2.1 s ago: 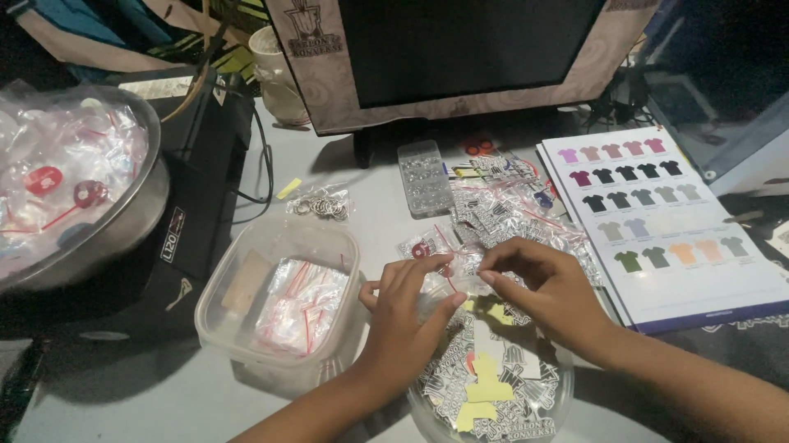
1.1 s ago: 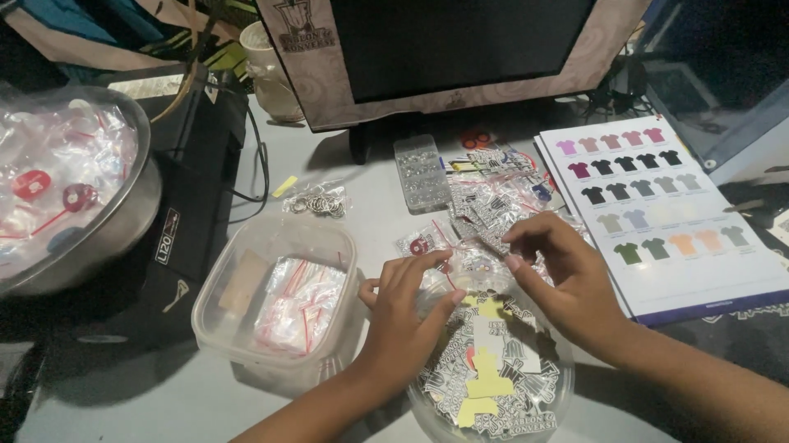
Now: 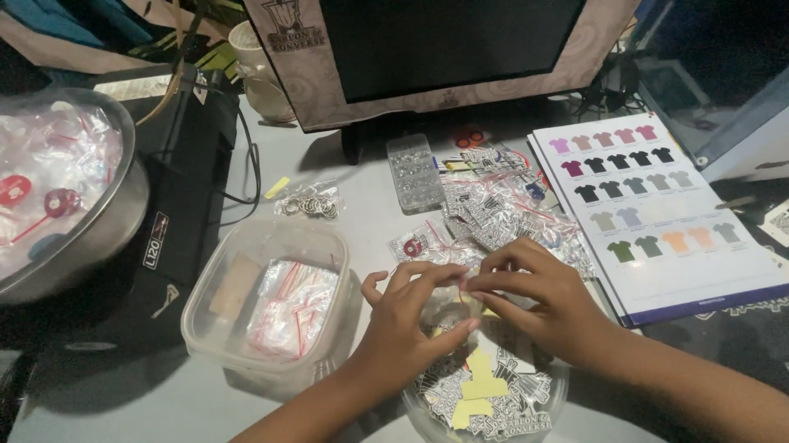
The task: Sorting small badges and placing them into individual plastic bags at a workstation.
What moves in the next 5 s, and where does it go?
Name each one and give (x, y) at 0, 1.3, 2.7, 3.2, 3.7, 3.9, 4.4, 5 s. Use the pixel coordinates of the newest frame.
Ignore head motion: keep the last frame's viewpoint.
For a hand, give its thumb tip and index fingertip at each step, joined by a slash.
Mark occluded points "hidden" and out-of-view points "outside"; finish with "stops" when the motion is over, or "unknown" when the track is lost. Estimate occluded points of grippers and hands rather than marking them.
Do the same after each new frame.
small clear zip bag with red seal: (449, 302) (436, 288) (439, 288) (437, 288) (436, 289) (437, 289) (440, 293) (444, 289)
left hand: (478, 327)/(466, 276) (450, 300)/(442, 263) (454, 300)/(442, 259) (452, 299)/(442, 260) (453, 299)/(443, 262) (454, 300)/(444, 261) (458, 302)/(446, 262) (455, 301)/(440, 267)
right hand: (478, 301)/(467, 286) (467, 372)/(471, 357) (470, 334)/(465, 330) (459, 346)/(451, 317) (464, 362)/(466, 361) (469, 367)/(468, 362) (488, 300)/(484, 292) (492, 288)/(484, 279)

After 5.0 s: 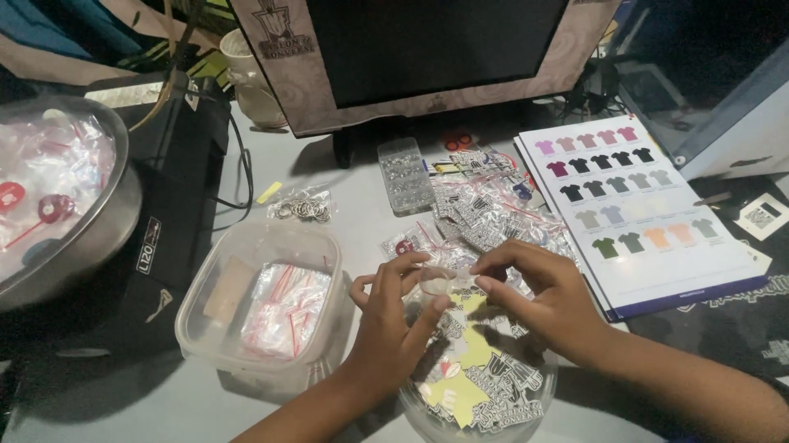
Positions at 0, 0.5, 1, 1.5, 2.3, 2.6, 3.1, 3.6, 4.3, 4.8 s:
small clear zip bag with red seal: (434, 287) (428, 285) (429, 293) (433, 305) (421, 290) (426, 291) (431, 301) stops
left hand: (445, 298)/(430, 265) (440, 296)/(427, 261) (448, 304)/(432, 266) (460, 317)/(439, 268) (439, 302)/(418, 249) (440, 298)/(430, 262) (460, 316)/(431, 277) stops
right hand: (480, 284)/(472, 276) (446, 371)/(458, 371) (462, 331)/(463, 334) (469, 285)/(466, 287) (448, 419)/(459, 387) (446, 395)/(440, 379) (444, 399)/(450, 389) (436, 391)/(449, 389) (440, 380)/(444, 380) (479, 331)/(471, 329)

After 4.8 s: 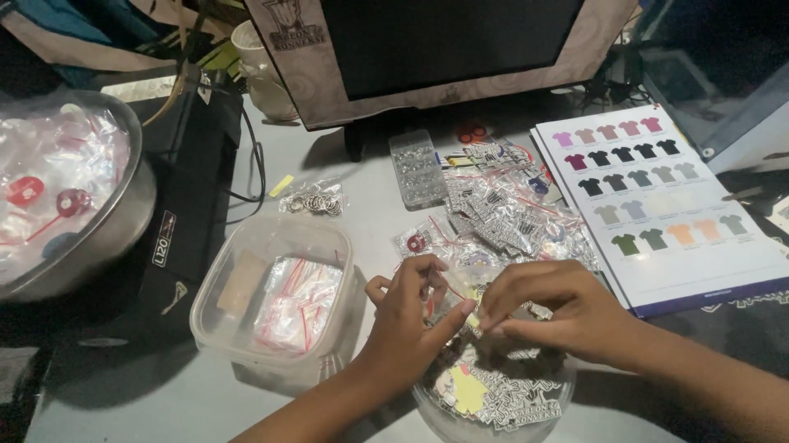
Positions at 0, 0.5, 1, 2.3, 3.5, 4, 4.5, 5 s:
small clear zip bag with red seal: (445, 295) (449, 293) (454, 298) (451, 315) (444, 309) (445, 311) (450, 312) (454, 311)
round clear tub of stickers: (493, 365) (493, 365) (493, 365) (493, 365) (493, 365) (493, 365) (493, 365) (494, 342)
small red badge: hidden (489, 301) hidden (495, 270) (490, 291) (490, 292) (480, 291) (492, 268)
left hand: (469, 307)/(443, 272) (470, 305)/(444, 272) (478, 316)/(457, 278) (481, 328)/(479, 283) (462, 317)/(441, 277) (468, 337)/(456, 267) (473, 340)/(450, 290) (487, 337)/(459, 288)
right hand: (492, 329)/(484, 326) (490, 306)/(482, 291) (499, 285)/(495, 278) (506, 271)/(492, 254) (503, 300)/(501, 280) (501, 295)/(494, 280) (487, 295)/(479, 278) (499, 273)/(498, 257)

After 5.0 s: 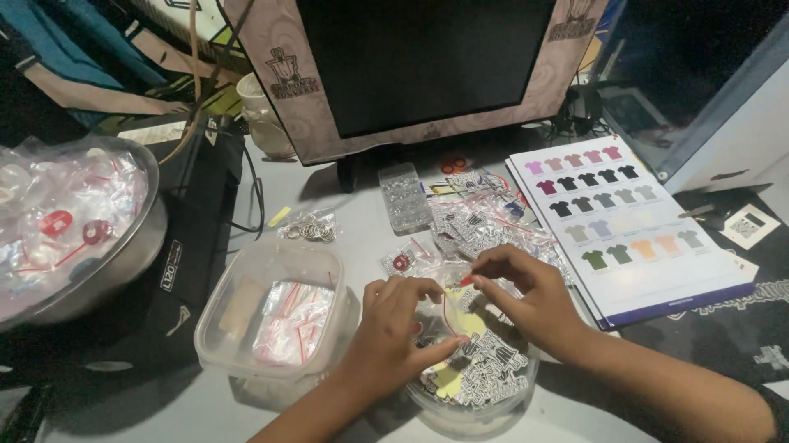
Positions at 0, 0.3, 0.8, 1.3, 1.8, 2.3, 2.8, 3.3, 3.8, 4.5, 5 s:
small clear zip bag with red seal: (434, 320) (434, 318) (449, 331) (460, 342) (463, 339) (419, 314) (419, 311) (418, 310) (423, 315) (425, 315) (408, 299)
small red badge: (467, 281) (458, 304) (459, 315) (443, 320) (427, 324) (410, 329) (410, 328) (410, 327) (411, 329) (409, 331) (404, 327)
small yellow-backed badge: hidden hidden hidden hidden hidden hidden hidden hidden (456, 292) (421, 319) (411, 315)
left hand: (465, 343)/(438, 299) (464, 337)/(437, 298) (477, 350)/(451, 308) (490, 363)/(464, 314) (488, 363)/(471, 313) (450, 315)/(420, 288) (451, 316)/(422, 285) (451, 316)/(422, 283) (458, 323)/(430, 291) (459, 331)/(438, 291) (432, 308)/(409, 271)
right hand: (473, 285)/(472, 271) (467, 314)/(467, 298) (465, 319)/(460, 296) (465, 331)/(474, 324) (463, 333)/(474, 325) (463, 319)/(459, 312) (453, 355)/(455, 346) (460, 359)/(456, 344) (467, 305)/(469, 297) (473, 315)/(470, 296) (425, 378)/(427, 372)

